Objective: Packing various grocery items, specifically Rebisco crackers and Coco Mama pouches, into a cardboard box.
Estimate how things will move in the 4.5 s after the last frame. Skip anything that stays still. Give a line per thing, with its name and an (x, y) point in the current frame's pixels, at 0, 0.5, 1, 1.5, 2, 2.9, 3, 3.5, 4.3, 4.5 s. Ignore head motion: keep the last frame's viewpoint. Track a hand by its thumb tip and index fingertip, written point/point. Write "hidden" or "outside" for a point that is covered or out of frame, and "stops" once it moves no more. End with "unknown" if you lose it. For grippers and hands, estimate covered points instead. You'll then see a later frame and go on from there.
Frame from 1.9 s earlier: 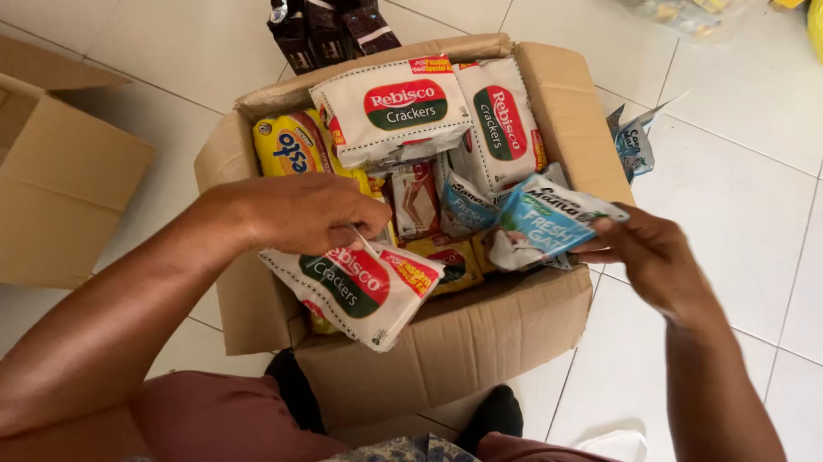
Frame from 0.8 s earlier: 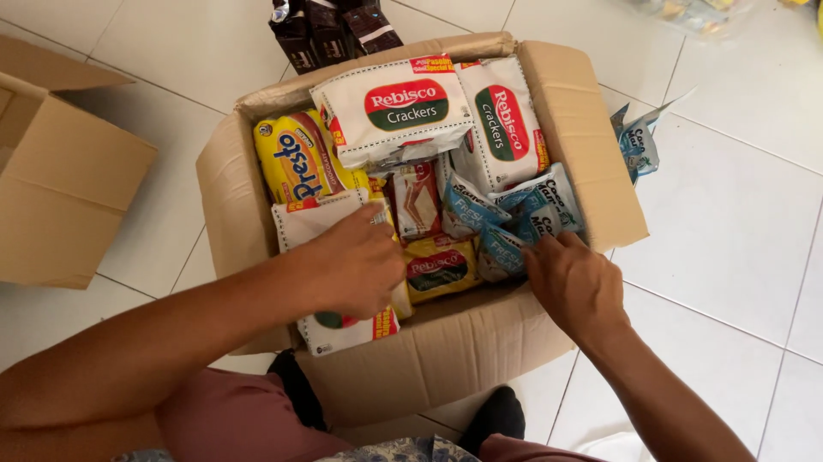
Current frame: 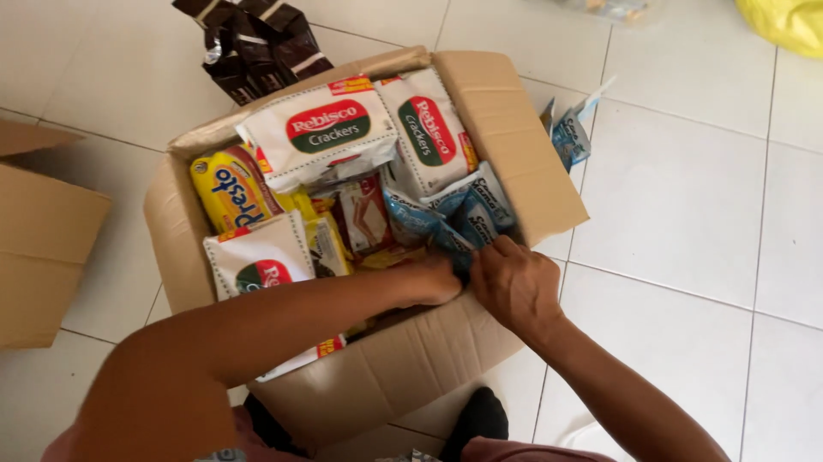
blue Coco Mama pouch: (571, 139) (571, 139) (571, 139) (571, 139) (549, 145) (555, 191) (559, 199) (566, 231) (613, 270) (491, 280)
left hand: (456, 290)/(451, 292) (452, 271)/(441, 255) (573, 358)/(573, 315) (572, 237)/(553, 221) (548, 204)/(528, 182) (562, 214)/(542, 203) (567, 217)/(551, 210) (568, 256)/(541, 250) (562, 274)/(547, 259) (457, 280)/(446, 271)
right hand: (475, 257)/(488, 271) (471, 254)/(484, 265) (615, 200)/(600, 206) (567, 198)/(566, 188) (557, 165)/(545, 151) (557, 196)/(547, 193) (560, 202)/(552, 203) (569, 226)/(559, 220) (620, 296)/(603, 289) (505, 315)/(506, 309)

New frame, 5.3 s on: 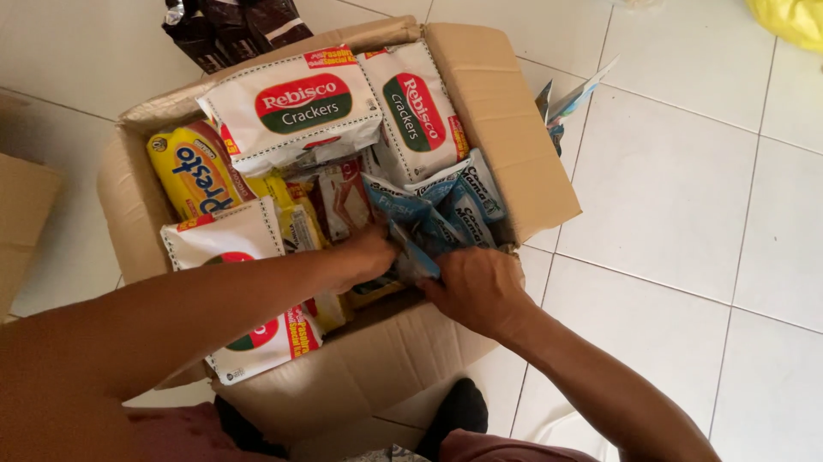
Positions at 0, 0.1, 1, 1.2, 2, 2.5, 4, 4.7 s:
blue Coco Mama pouch: (411, 254) (409, 255) (409, 237) stops
blue Coco Mama pouch: (538, 125) (538, 125) (538, 125) (538, 125) (512, 132) (516, 142) (456, 248) (399, 238)
left hand: (392, 252)/(401, 237) (396, 250)/(407, 237) (413, 272)/(405, 192) (555, 340)/(567, 318) (515, 191)/(501, 184) (512, 192)/(506, 190) (398, 258)/(396, 236) (370, 247)/(392, 224)
right hand: (425, 285)/(452, 283) (420, 285)/(449, 286) (611, 183)/(595, 191) (580, 180)/(567, 182) (520, 144)/(512, 123) (521, 148)/(510, 139) (450, 297)/(446, 279) (413, 260)/(431, 250)

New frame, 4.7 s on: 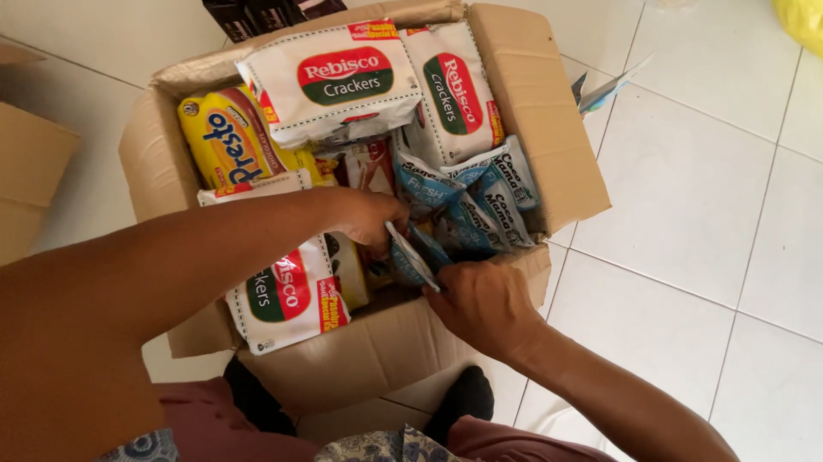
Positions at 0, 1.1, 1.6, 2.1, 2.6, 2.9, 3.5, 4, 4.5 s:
blue Coco Mama pouch: (411, 259) (401, 256) (405, 266) (409, 276) stops
blue Coco Mama pouch: (610, 90) (610, 90) (610, 90) (610, 90) (610, 90) (610, 90) (676, 90) (700, 134) outside
left hand: (379, 259)/(403, 235) (372, 248)/(394, 235) (476, 302)/(499, 281) (690, 209)/(686, 179) (612, 154)/(589, 127) (611, 138)/(588, 113) (602, 135)/(587, 108) (619, 177)/(595, 161) (705, 200)/(693, 182)
right hand: (427, 292)/(446, 282) (435, 299)/(446, 297) (556, 307)/(529, 287) (701, 201)/(683, 197) (669, 154)/(648, 147) (661, 117)/(649, 108) (633, 109)/(630, 92) (637, 164)/(637, 151) (766, 202)/(773, 191)

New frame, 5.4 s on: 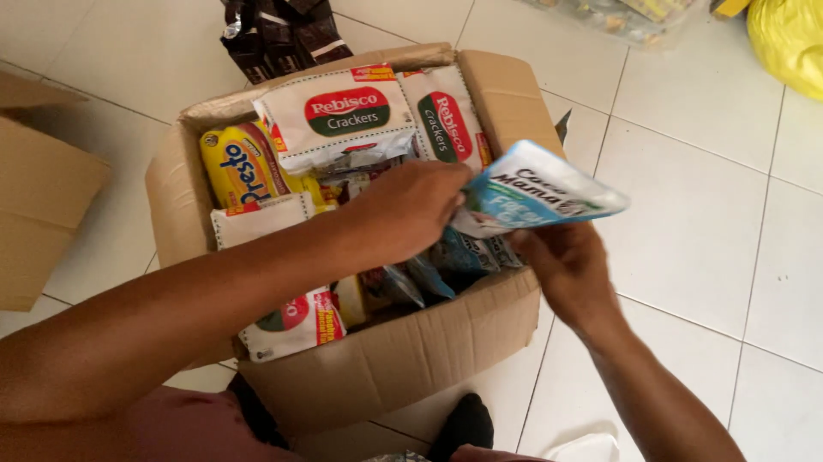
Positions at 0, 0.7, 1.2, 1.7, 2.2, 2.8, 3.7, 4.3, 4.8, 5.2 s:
blue Coco Mama pouch: (534, 195) (387, 208) (397, 225) (402, 225) (388, 238) (395, 250) (406, 269) stops
blue Coco Mama pouch: (563, 126) (563, 126) (563, 126) (563, 126) (563, 126) (563, 126) (563, 126) (581, 151) (632, 181) (788, 160)
left hand: (460, 203)/(460, 197) (336, 226)/(336, 219) (348, 227)/(344, 230) (351, 224)/(350, 224) (343, 235)/(343, 231) (421, 254)/(440, 240) (599, 212)/(551, 185) (566, 186)/(543, 171) (591, 190)/(581, 183) (702, 156)/(679, 154)
right hand: (520, 235)/(517, 215) (399, 224)/(398, 215) (425, 221)/(419, 214) (431, 221)/(424, 213) (417, 231)/(409, 227) (480, 250)/(457, 232) (635, 178)/(626, 170) (577, 169)/(573, 142) (621, 194)/(629, 178) (753, 181)/(761, 169)

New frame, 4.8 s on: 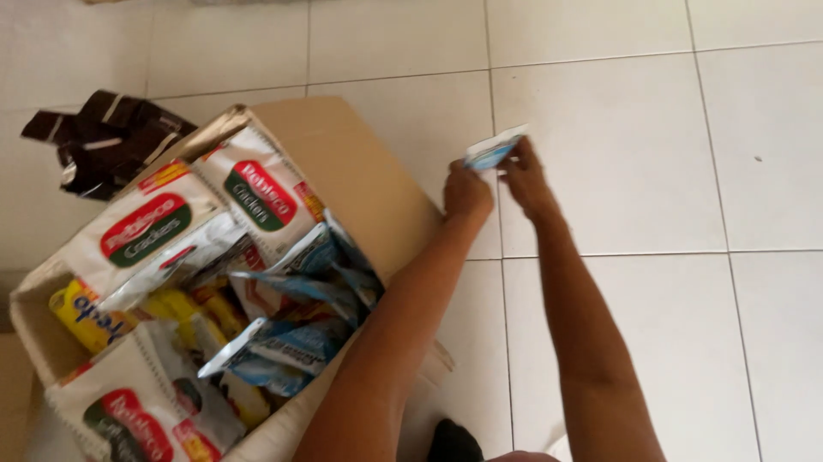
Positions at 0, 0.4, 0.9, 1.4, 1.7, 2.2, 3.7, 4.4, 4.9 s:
blue Coco Mama pouch: (494, 151) (515, 131) (274, 384) (267, 375) (261, 376) (258, 370) (209, 391) (213, 400) (200, 416)
left hand: (470, 171)/(461, 166) (456, 152)/(447, 150) (218, 384)/(226, 354) (259, 350)/(267, 335) (267, 352)/(275, 332) (283, 350)/(280, 331) (241, 318)/(248, 314) (258, 325)/(260, 324) (258, 345)/(259, 341)
right hand: (503, 161)/(505, 139) (528, 151)/(531, 134) (363, 381)/(355, 369) (327, 382)/(326, 360) (318, 388)/(328, 369) (298, 381)/(311, 347) (290, 377)/(300, 360) (296, 378)/(303, 363) (299, 376)/(307, 361)

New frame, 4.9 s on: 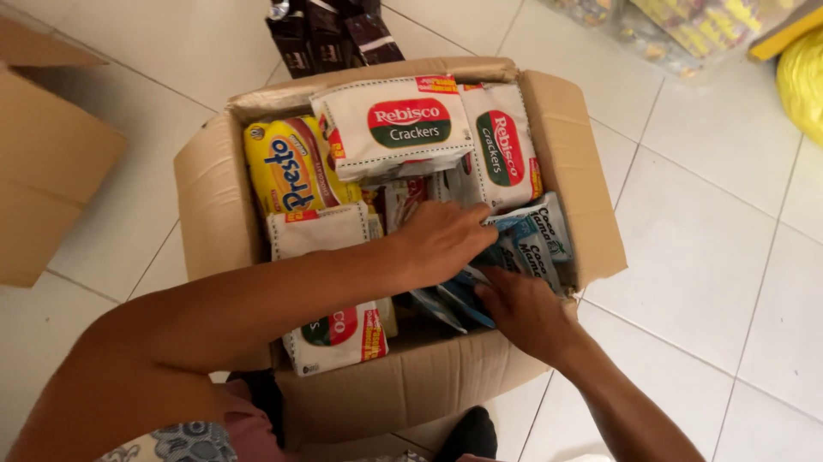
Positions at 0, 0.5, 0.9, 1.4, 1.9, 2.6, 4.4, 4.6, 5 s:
cardboard box of groceries: (399, 244) (399, 244) (399, 244) (399, 244) (399, 244) (399, 244) (442, 197) (458, 234) (521, 233)
blue Coco Mama pouch: (473, 275) (411, 258) stops
left hand: (474, 245)/(472, 242) (318, 148)/(326, 147) (318, 184)/(311, 83) (377, 166)/(395, 97) (408, 155)/(429, 120) (418, 134)/(420, 122) (435, 160)/(445, 168) (423, 150)/(434, 158) (447, 148)/(457, 152)
right hand: (483, 289)/(483, 280) (547, 221)/(544, 206) (504, 217)/(500, 200) (479, 148)/(482, 128) (468, 158)/(486, 117) (440, 108)/(469, 82) unknown

